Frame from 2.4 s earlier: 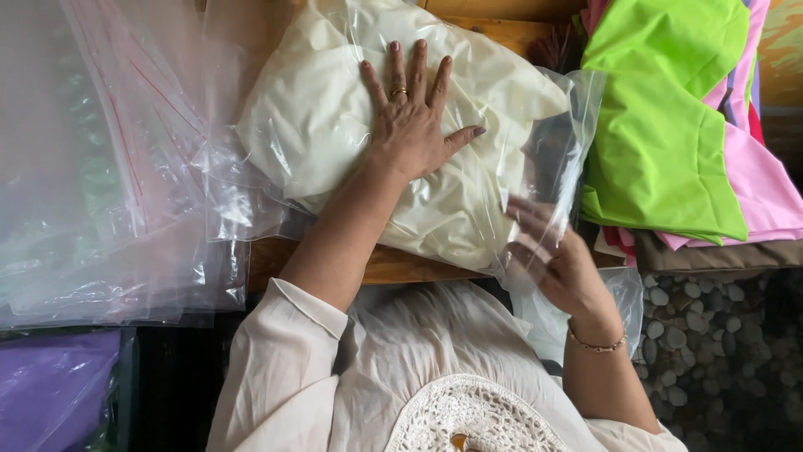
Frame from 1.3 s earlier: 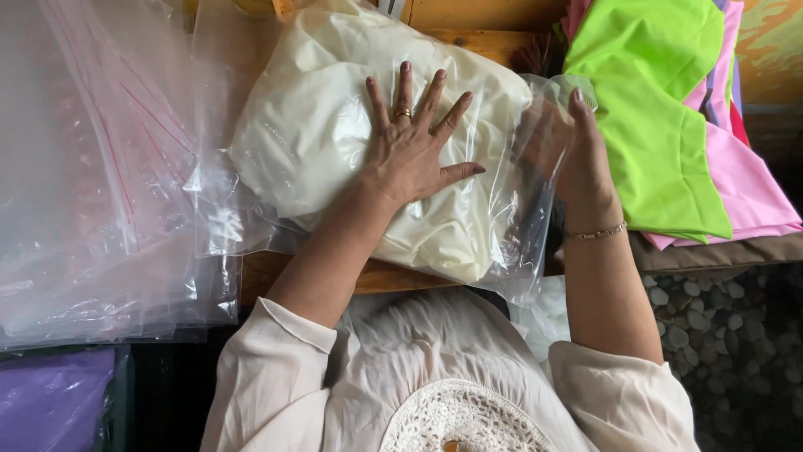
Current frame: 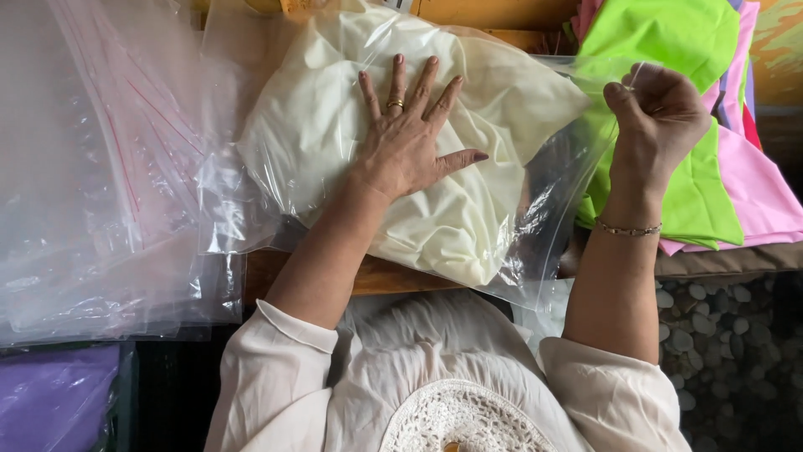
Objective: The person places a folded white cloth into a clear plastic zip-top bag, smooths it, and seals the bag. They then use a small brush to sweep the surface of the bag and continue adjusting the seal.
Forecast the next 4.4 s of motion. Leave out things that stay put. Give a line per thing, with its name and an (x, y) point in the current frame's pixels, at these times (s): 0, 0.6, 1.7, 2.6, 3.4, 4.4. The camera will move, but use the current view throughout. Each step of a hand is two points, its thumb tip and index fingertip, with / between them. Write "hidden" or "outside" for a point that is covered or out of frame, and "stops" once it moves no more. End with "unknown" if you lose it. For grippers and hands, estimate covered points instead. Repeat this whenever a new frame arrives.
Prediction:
clear zip-top bag with white cloth: (408, 144) (398, 149) (390, 149) (389, 116) (367, 110) (365, 128)
left hand: (482, 154)/(458, 73) (490, 165)/(466, 100) (465, 107)/(447, 87) (367, 144)/(383, 110) (405, 131)/(389, 79) (464, 118)/(447, 69)
right hand: (614, 84)/(631, 85) (538, 147)/(544, 136) (478, 182)/(483, 155) (489, 148)/(524, 102) (415, 207)/(417, 166) (507, 159)/(540, 134)

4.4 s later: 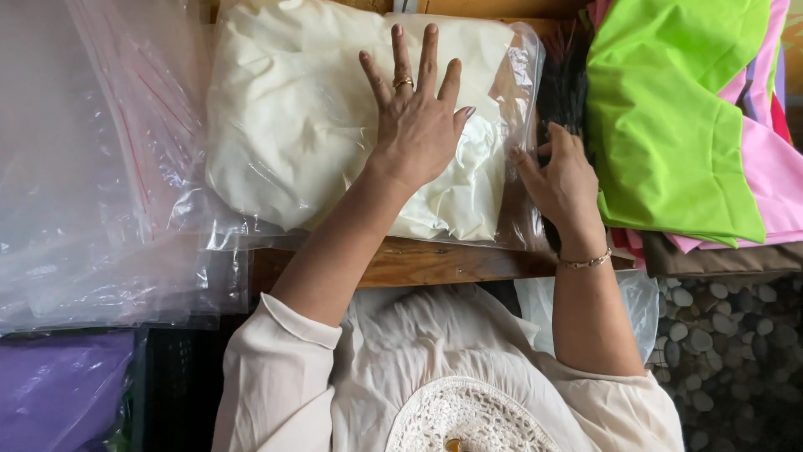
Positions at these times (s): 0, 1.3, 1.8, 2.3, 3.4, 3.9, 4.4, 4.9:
left hand: (471, 112)/(454, 62) (471, 128)/(457, 79) (500, 135)/(499, 76) (486, 139)/(466, 82) (482, 148)/(476, 89) (487, 148)/(467, 92) (450, 122)/(454, 102) (473, 159)/(456, 98)
right hand: (514, 154)/(550, 128) (516, 143)/(508, 157) (499, 124)/(459, 117) (510, 198)/(506, 208) (446, 116)/(452, 76) (458, 100)/(459, 73) (435, 213)/(455, 150) (503, 188)/(532, 163)

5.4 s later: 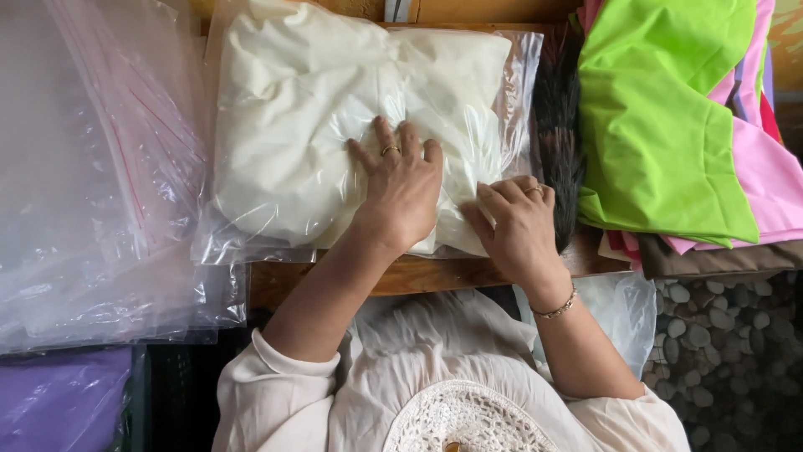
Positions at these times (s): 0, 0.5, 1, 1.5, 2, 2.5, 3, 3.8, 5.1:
clear zip-top bag with white cloth: (366, 136) (377, 136) (412, 115) (405, 124) (398, 111) (446, 115) (422, 181) (426, 177) (425, 171)
small dark feather brush: (558, 138) (558, 138) (558, 138) (558, 138) (558, 138) (558, 138) (558, 138) (564, 154) (562, 79)
left hand: (420, 208)/(425, 151) (457, 174)/(432, 112) (433, 137)/(449, 136) (510, 231)/(464, 141) (431, 172)/(464, 152) (400, 139)/(386, 101) (402, 265)/(408, 189) (442, 244)/(430, 169) (451, 245)/(438, 200)
right hand: (463, 212)/(477, 189) (510, 151)/(540, 118) (477, 222)/(475, 201) (577, 153)/(598, 85) (545, 98)/(561, 45) (664, 54)/(642, 80) (561, 293)/(557, 273) (557, 221)/(574, 204) (589, 167)/(593, 129)

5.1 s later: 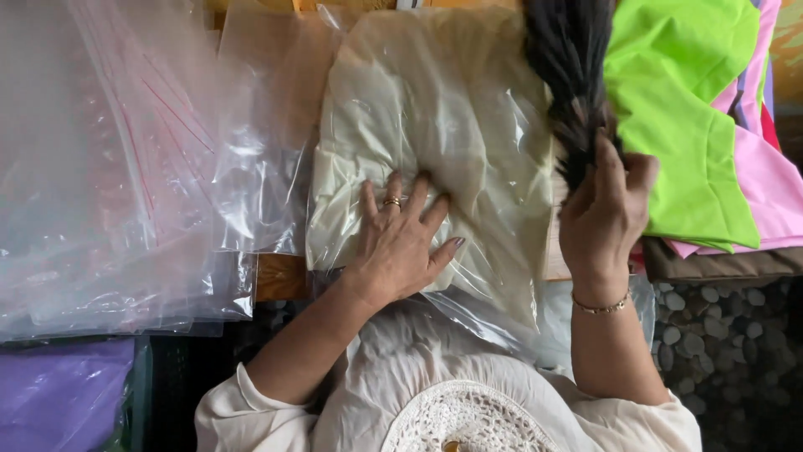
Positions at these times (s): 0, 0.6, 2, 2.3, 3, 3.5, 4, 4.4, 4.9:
clear zip-top bag with white cloth: (433, 169) (433, 168) (431, 172) (431, 165) (430, 173) (427, 173) (409, 171) (417, 175) (424, 171)
small dark feather brush: (571, 82) (498, 110) (486, 151) (544, 124) (487, 134) (487, 126) (446, 165) (430, 148) (395, 161)
left hand: (457, 242)/(444, 198) (451, 224)/(428, 156) (427, 236)/(408, 172) (392, 187)/(406, 166) (414, 243)/(413, 181) (420, 201)/(418, 184) (463, 213)/(417, 136) (462, 225)/(438, 169) (451, 233)/(436, 215)
right hand: (595, 169)/(599, 131) (550, 192)/(540, 172) (573, 215)/(565, 196) (593, 207)/(590, 184) (555, 213)/(551, 189) (507, 222)/(531, 187) (535, 217)/(519, 198) (530, 198)/(512, 184) (489, 199)/(473, 194)

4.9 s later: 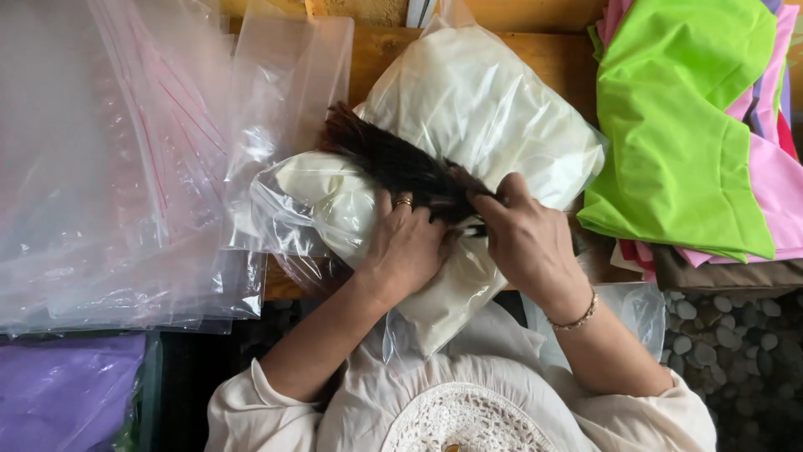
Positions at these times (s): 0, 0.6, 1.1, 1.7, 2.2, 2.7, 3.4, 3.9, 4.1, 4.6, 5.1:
clear zip-top bag with white cloth: (433, 176) (432, 180) (431, 183) (437, 185) (435, 187) (437, 185) (394, 129) (403, 147) (381, 145) (352, 141) (380, 156)
small dark feather brush: (404, 166) (535, 112) (578, 114) (425, 137) (469, 117) (584, 109) (570, 124) (577, 133) stops
left hand: (458, 238)/(444, 220) (445, 220)/(460, 182) (458, 215)/(450, 167) (464, 187)/(394, 121) (452, 187)/(394, 121) (423, 147)/(354, 109) (329, 115)/(322, 136) (384, 171)/(361, 169) (372, 192)/(341, 196) (393, 183)/(363, 161) (426, 178)/(388, 131)
right hand: (497, 205)/(481, 200) (578, 191)/(573, 174) (603, 195)/(605, 184) (506, 192)/(487, 178) (538, 203)/(534, 201) (616, 202)/(619, 175) (553, 172)/(563, 175) (541, 163)/(541, 131) (548, 107)/(538, 87) (516, 152)/(525, 202) (509, 180)/(530, 156)

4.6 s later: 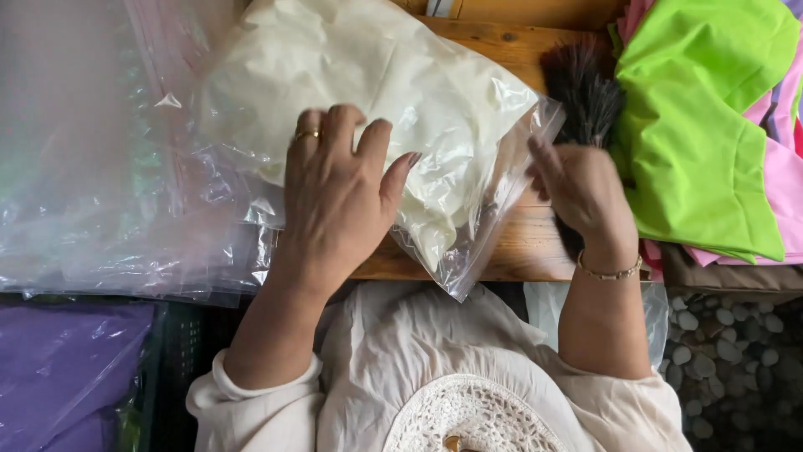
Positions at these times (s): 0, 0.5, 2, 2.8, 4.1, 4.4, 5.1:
clear zip-top bag with white cloth: (370, 119) (396, 137) (398, 144) (393, 153) (351, 161) (352, 164) (349, 170)
left hand: (409, 161)/(380, 138) (440, 161)/(405, 113) (496, 136)/(492, 83) (513, 154)/(515, 129) (455, 90)/(451, 47) (457, 98)/(450, 47) (542, 66)/(539, 41)
right hand: (533, 139)/(537, 191) (523, 168)/(545, 146) (512, 226)/(519, 240) (543, 177)/(554, 178) (523, 104)/(537, 95) (519, 87)/(523, 88) (535, 94)/(522, 103)

